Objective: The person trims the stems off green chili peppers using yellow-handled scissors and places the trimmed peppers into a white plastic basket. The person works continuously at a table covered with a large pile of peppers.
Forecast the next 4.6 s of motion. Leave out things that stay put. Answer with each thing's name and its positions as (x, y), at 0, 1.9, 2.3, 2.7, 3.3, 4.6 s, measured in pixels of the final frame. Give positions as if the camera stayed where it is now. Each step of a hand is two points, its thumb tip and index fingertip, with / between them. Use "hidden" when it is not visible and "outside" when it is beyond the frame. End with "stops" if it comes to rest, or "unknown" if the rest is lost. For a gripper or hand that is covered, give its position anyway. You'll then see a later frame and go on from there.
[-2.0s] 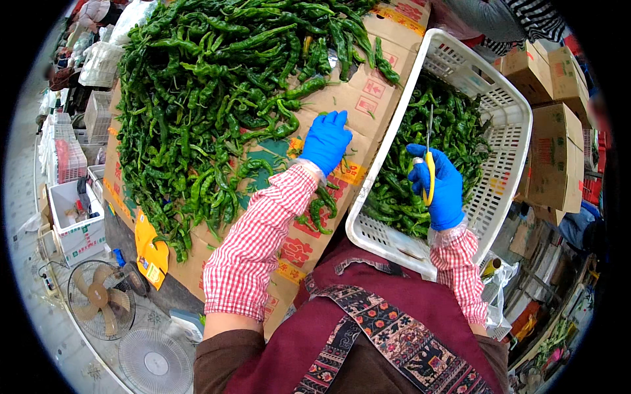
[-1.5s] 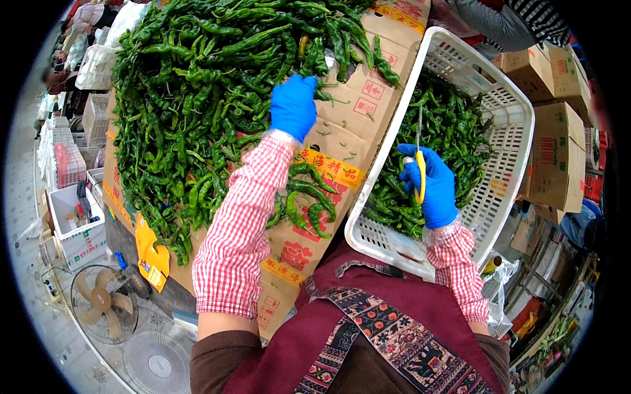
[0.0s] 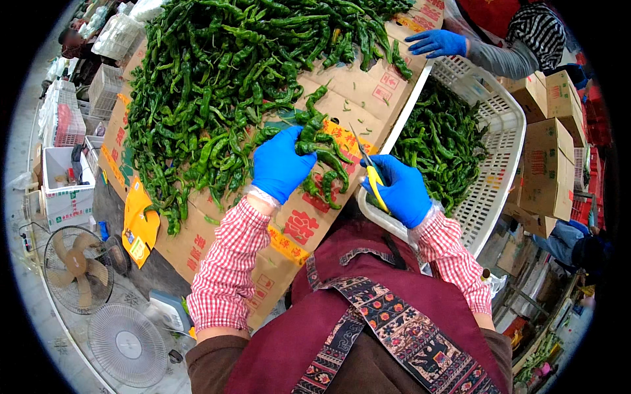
yellow-handled scissors: (371, 171) (409, 171) (352, 193) (345, 189) (331, 200) (373, 167)
handful of green peppers: hidden (319, 125) (263, 132) (258, 135) (246, 141) hidden
left hand: (312, 153)/(303, 132) (313, 127)/(311, 118) (281, 128)/(270, 123) unknown
right hand: (359, 183)/(366, 161) (395, 177)/(400, 163) (349, 205)/(360, 169) (344, 202)/(354, 164) (322, 209)/(319, 205) (367, 163)/(362, 167)

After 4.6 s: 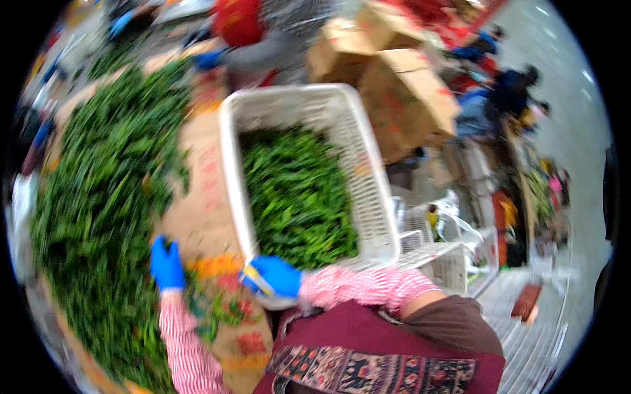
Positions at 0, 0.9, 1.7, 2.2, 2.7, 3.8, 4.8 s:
yellow-handled scissors: (251, 273) (234, 256) (207, 270) (246, 229) (285, 249) (231, 278) (255, 293)
handful of green peppers: hidden (158, 260) (174, 281) (302, 253) hidden hidden hidden
handful of green peppers: hidden hidden hidden hidden hidden (202, 310) (190, 322)
left hand: (172, 243)/(164, 237) (163, 264)/(159, 262) (183, 296)/(166, 284) (310, 268)/(298, 255) (160, 260)/(159, 255) (191, 322)/(186, 306) (197, 319)/(191, 306)
right hand: (244, 276)/(245, 279) (231, 268)/(231, 260) (208, 284)/(201, 260) (233, 249)/(225, 232) (277, 262)/(273, 255) (220, 286)/(219, 285) (256, 312)/(242, 282)

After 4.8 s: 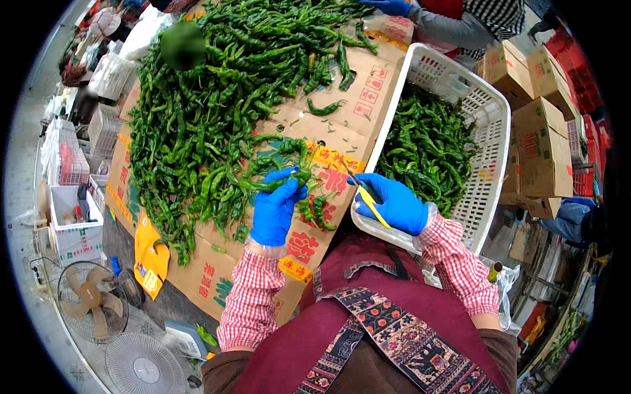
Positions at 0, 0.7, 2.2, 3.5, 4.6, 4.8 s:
yellow-handled scissors: (363, 193) (359, 170) (349, 191) (349, 163) (333, 187) (326, 184)
handful of green peppers: (281, 181) (290, 144) (426, 163) hidden hidden hidden
handful of green peppers: hidden hidden hidden (276, 133) (274, 171) (275, 167)
left hand: (292, 182)/(292, 169) (281, 151)/(283, 131) (425, 178)/(414, 144) (267, 140)/(265, 130) (268, 177)/(268, 161) (264, 176)/(265, 159)
right hand: (354, 208)/(356, 178) (351, 177)/(349, 174) (351, 192)/(341, 194) (341, 170)/(342, 167) (325, 193)/(326, 192) (318, 191)/(319, 190)

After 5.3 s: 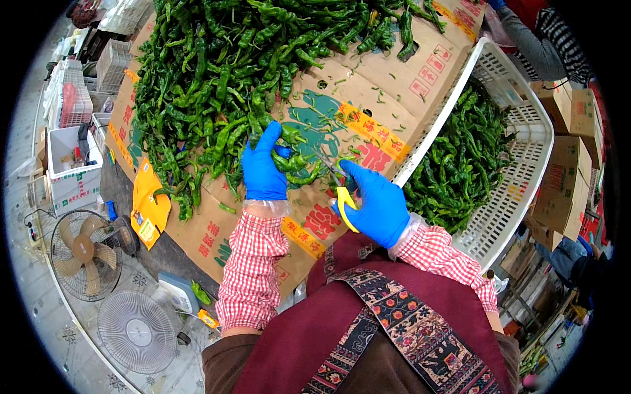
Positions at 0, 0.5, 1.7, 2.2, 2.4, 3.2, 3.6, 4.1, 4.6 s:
yellow-handled scissors: (342, 194) (369, 187) (365, 223) (387, 206) (389, 204) (395, 211) (477, 186) (410, 199) (346, 212)
handful of green peppers: (286, 153) (319, 161) hidden hidden hidden hidden hidden hidden hidden
small bunch of green peppers: hidden hidden (323, 165) (322, 188) (348, 180) (361, 195) (444, 194) hidden hidden
curved light green pepper: (305, 179) (305, 179) (305, 179) (305, 179) (305, 179) (305, 179) (305, 179) (313, 173) (257, 189)
left hand: (275, 125)/(274, 122) (306, 134)/(309, 133) (309, 151)/(308, 157) (323, 169)/(320, 163) (353, 186)/(341, 175) (370, 202)/(361, 186) (449, 204)/(439, 188) (306, 182)/(303, 177) (255, 196)/(255, 182)
right hand: (336, 201)/(347, 165) (366, 195)/(371, 168) (359, 234)/(375, 199) (378, 213)/(379, 211) (381, 210)/(381, 215) (388, 225)/(395, 208) (463, 190)/(464, 172) (398, 207)/(398, 193) (339, 230)/(335, 209)

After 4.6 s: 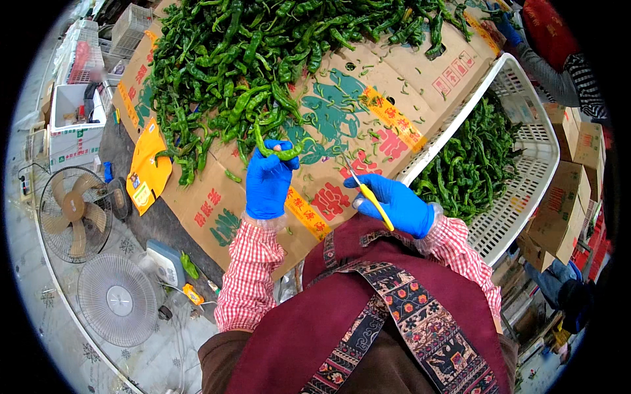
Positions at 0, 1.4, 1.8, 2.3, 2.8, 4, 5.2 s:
yellow-handled scissors: (364, 189) (342, 149) (316, 151) (326, 155) (330, 185) (382, 198) (321, 195)
bunch of large green peppers: hidden (254, 102) (253, 116) (273, 119) (246, 124) hidden hidden
left hand: (273, 160)/(274, 145) (255, 114)/(238, 96) (256, 132)/(229, 109) (278, 137)/(252, 109) (227, 121)/(241, 108) (387, 149)/(382, 125) (241, 149)/(247, 144)
right hand: (356, 205)/(351, 186) (332, 155)/(332, 159) (304, 165)/(313, 138) (315, 168)/(323, 151) (321, 199)/(314, 197) (367, 188)/(360, 188) (309, 208)/(315, 188)

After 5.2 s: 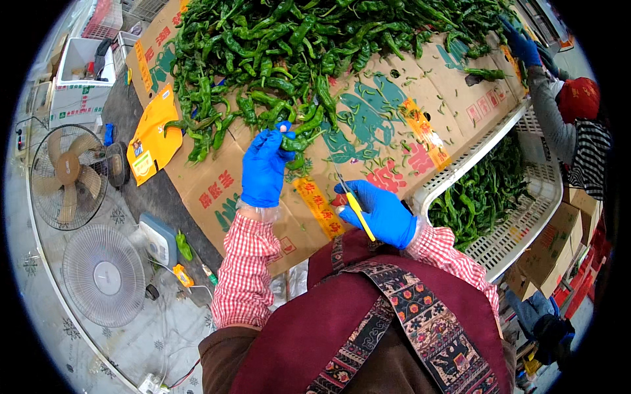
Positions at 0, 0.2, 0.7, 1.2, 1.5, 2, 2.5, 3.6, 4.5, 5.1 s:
yellow-handled scissors: (351, 199) (347, 191) (368, 174) (370, 169) (384, 164) (458, 212) (444, 344) (449, 224) (377, 202) (395, 189)
small bunch of green peppers: (295, 144) (302, 157) (293, 128) (296, 139) (275, 157) (421, 215) (455, 224) hidden hidden hidden
green chili pepper: hidden hidden hidden hidden hidden hidden hidden (309, 133) (342, 177) hidden
left hand: (274, 136)/(280, 131) (279, 144)/(287, 140) (296, 120)/(290, 110) (304, 125)/(297, 112) (303, 140)/(303, 127) (433, 215)/(437, 198) (469, 206)/(472, 210) (314, 137)/(303, 126) (343, 196)/(342, 172) (312, 127)/(320, 112)
right hand: (340, 212)/(344, 190) (336, 203)/(337, 189) (356, 178)/(356, 180) (360, 174)/(359, 176) (370, 171)/(369, 160) (449, 212)/(452, 199) (447, 337)/(445, 339) (441, 224)/(449, 205) (371, 212)/(377, 188) (391, 188)/(396, 185)

